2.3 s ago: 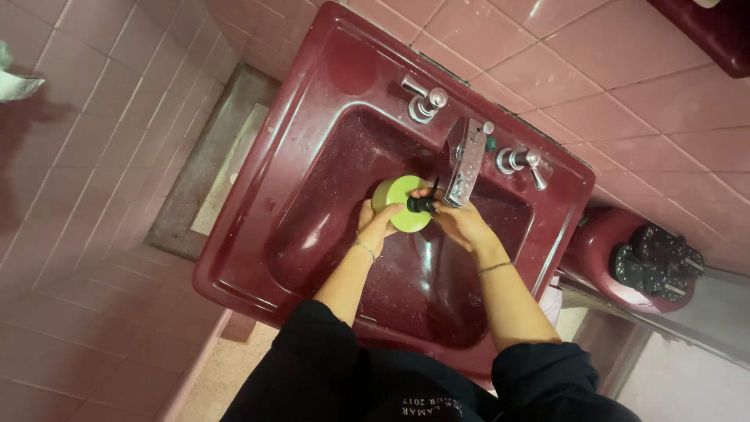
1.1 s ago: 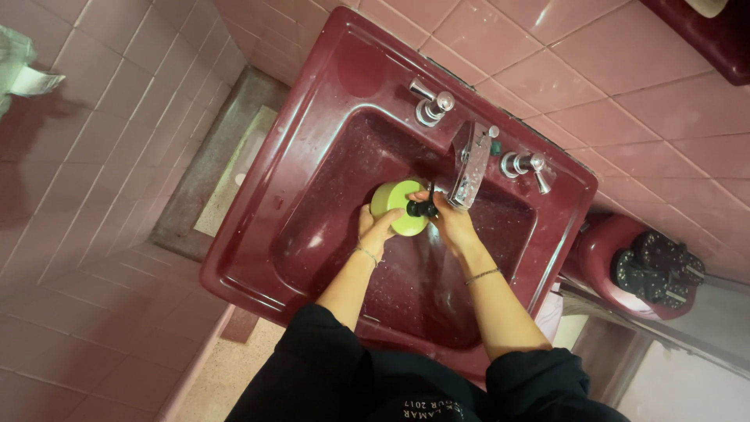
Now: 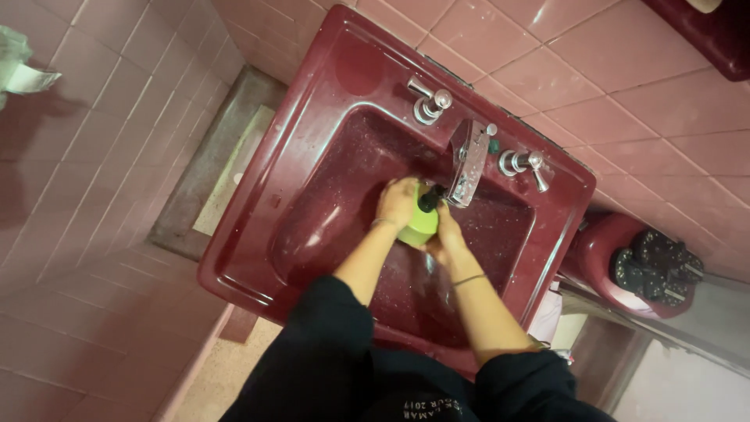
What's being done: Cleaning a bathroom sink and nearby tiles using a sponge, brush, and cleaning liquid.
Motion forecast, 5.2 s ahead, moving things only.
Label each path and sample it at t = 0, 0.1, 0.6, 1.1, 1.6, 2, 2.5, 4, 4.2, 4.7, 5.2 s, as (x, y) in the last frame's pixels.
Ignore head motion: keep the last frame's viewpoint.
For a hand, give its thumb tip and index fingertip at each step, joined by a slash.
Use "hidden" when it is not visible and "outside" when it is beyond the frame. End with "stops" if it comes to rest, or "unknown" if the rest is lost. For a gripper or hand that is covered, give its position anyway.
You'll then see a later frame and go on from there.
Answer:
lime green soap dispenser with black pump: (420, 220) (434, 215) (431, 215) (422, 208) (430, 221) (432, 213) (432, 225) (416, 206) (406, 209) (393, 211) (394, 213)
chrome faucet handle: (530, 164) (530, 164) (530, 164) (530, 164) (530, 164) (530, 164) (530, 164) (530, 164) (530, 164) (522, 160) (534, 133)
left hand: (413, 181)/(414, 178) (429, 195)/(425, 185) (428, 182)/(436, 185) (415, 185)/(409, 176) (434, 183)/(435, 218) (437, 196)/(433, 178) (442, 184)/(431, 194) (410, 180)/(419, 193) (402, 182)/(403, 195) (386, 183)/(392, 194) (406, 204)/(390, 195)
right hand: (441, 200)/(421, 205) (451, 200)/(429, 200) (447, 215)/(422, 210) (444, 217)/(431, 227) (431, 236)/(436, 187) (455, 186)/(431, 200) (441, 203)/(432, 207) (444, 207)/(442, 219) (472, 220)/(464, 223) (535, 171)/(537, 173) (419, 233)/(412, 233)

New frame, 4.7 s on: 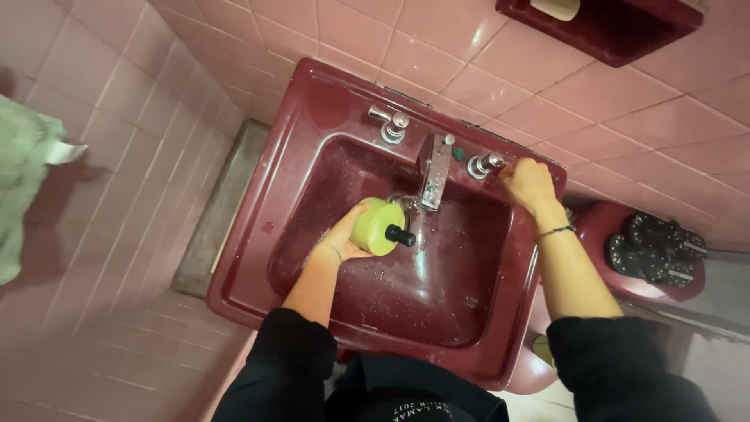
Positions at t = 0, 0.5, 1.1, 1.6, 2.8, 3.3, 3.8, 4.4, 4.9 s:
lime green soap dispenser with black pump: (380, 227) (379, 228) (367, 245) (486, 332) (531, 364) (534, 361) (543, 375) stops
chrome faucet handle: (493, 163) (501, 136) stops
left hand: (366, 202)/(377, 212) (384, 218)/(372, 212) (386, 239)/(379, 226) (513, 326)/(495, 324) (474, 339)/(465, 337) (483, 346)/(476, 344) (539, 385)/(536, 377) (420, 337)/(423, 322) (353, 260)/(357, 248)
right hand: (506, 171)/(510, 173) (403, 245)/(400, 245) (379, 269)/(382, 266) (509, 367)/(509, 371) (544, 375)/(552, 373) (546, 375)/(561, 376) outside (549, 383)/(546, 376) (501, 232)/(509, 214)

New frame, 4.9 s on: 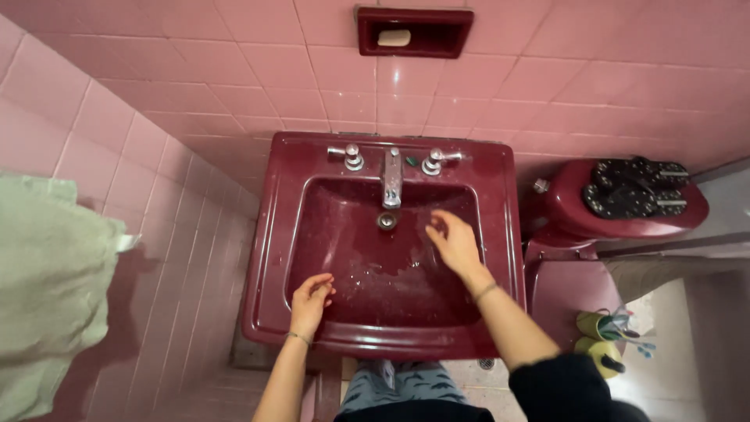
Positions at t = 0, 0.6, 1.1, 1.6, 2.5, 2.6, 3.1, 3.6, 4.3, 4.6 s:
small dark green piece: (411, 161) (417, 182) (423, 205) (501, 325) (590, 373) (578, 373) (541, 360) (547, 355) hidden hidden
left hand: (327, 284)/(330, 274) (314, 282)/(317, 273) (319, 279)/(323, 271) (366, 300)/(372, 296) (545, 288)/(546, 283) (557, 284)/(559, 281) (505, 242)/(508, 239) (552, 254)/(555, 249) outside outside
right hand: (428, 228)/(433, 214) (413, 170)/(412, 158) (426, 210)/(440, 196) (514, 339)/(506, 315) (594, 376)/(589, 372) (579, 375)/(573, 373) (537, 353)/(541, 367) (532, 382)/(537, 388) outside outside

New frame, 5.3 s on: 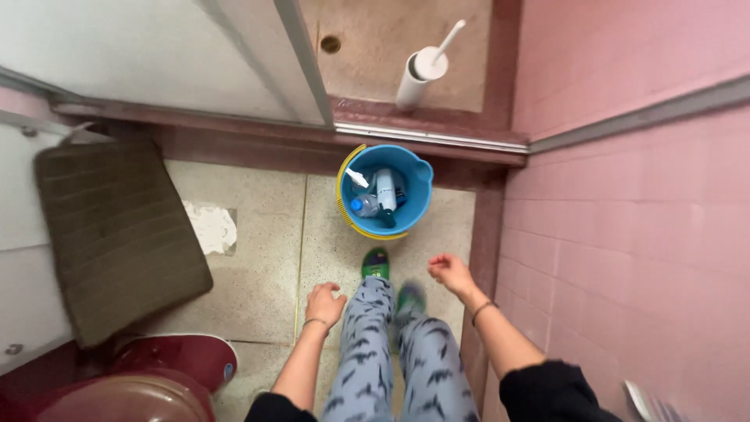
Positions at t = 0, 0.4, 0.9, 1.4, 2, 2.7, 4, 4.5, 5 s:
small clear plastic bottle: (368, 206) (368, 206) (406, 179) (385, 203) (357, 318) outside outside outside outside
blue bottle cap: (356, 205) (356, 205) (394, 179) (376, 207) (355, 347) outside outside outside outside
black scrub brush with blue bristles: (401, 196) (401, 196) (413, 192) (424, 188) (434, 294) outside outside outside outside
left hand: (344, 300)/(337, 289) (378, 222)/(371, 209) (392, 202)/(390, 186) (389, 228)/(380, 217) (370, 341)/(349, 333) outside outside outside outside
right hand: (431, 272)/(429, 264) (440, 194)/(442, 186) (440, 179)/(443, 174) (425, 201)/(432, 199) (440, 308)/(441, 281) outside outside outside outside

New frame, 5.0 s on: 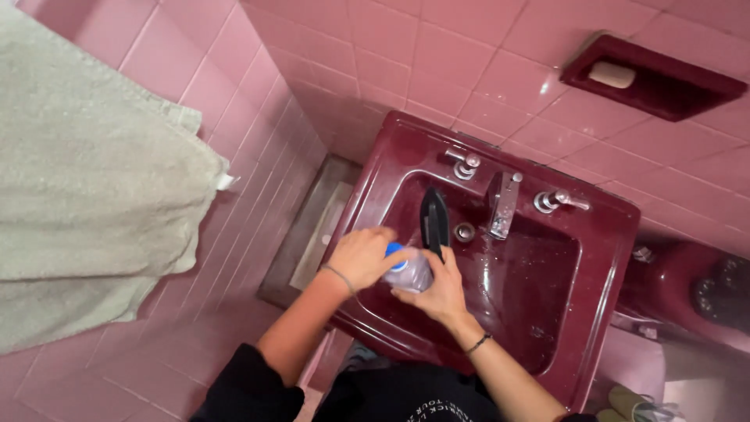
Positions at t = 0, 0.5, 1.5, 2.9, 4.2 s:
small clear plastic bottle: (410, 270) (411, 271) (400, 240) (433, 259) (533, 375)
blue bottle cap: (396, 254) (368, 242) (292, 282) (313, 289) (533, 366)
black scrub brush with blue bristles: (435, 223) (432, 226) (415, 202) (450, 214) (576, 334)
left hand: (404, 255)/(373, 253) (379, 253)/(372, 239) (299, 287)/(293, 276) (319, 296)/(314, 283) (534, 186)/(529, 167)
right hand: (396, 292)/(419, 253) (405, 296)/(423, 254) (408, 261)/(409, 221) (424, 278)/(444, 238) (514, 384)/(554, 359)

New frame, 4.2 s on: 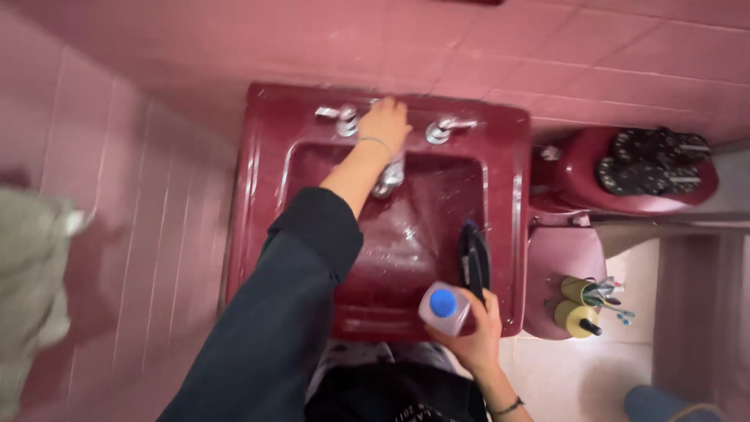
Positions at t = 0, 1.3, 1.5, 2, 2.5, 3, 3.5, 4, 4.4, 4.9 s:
small clear plastic bottle: (444, 312) (456, 298) (449, 302) (446, 330) (447, 342) (446, 403) outside (715, 328) (659, 253) (648, 247)
blue bottle cap: (443, 304) (455, 292) (444, 293) (439, 329) (439, 341) (457, 388) (516, 414) (714, 324) (676, 275) (650, 242)
black scrub brush with blue bristles: (473, 260) (482, 258) (472, 257) (458, 270) (460, 280) (445, 303) (487, 317) (640, 310) (630, 365) (680, 365)
left hand: (410, 128)/(400, 110) (408, 106)/(393, 81) (406, 195)/(397, 194) (438, 330)/(438, 312) (444, 354)/(440, 312) (443, 381)/(449, 347) (493, 389)/(497, 366) (627, 318)/(624, 293) (604, 254)/(603, 239) (606, 248)/(588, 226)
right hand: (431, 326)/(459, 290) (433, 317)/(463, 283) (426, 320)/(454, 284) (419, 338)/(441, 299) (422, 351)/(446, 309) (419, 394)/(437, 342) (444, 402)/(472, 361) (589, 344)/(613, 317) (631, 377)/(642, 388) (671, 369)/(662, 362)

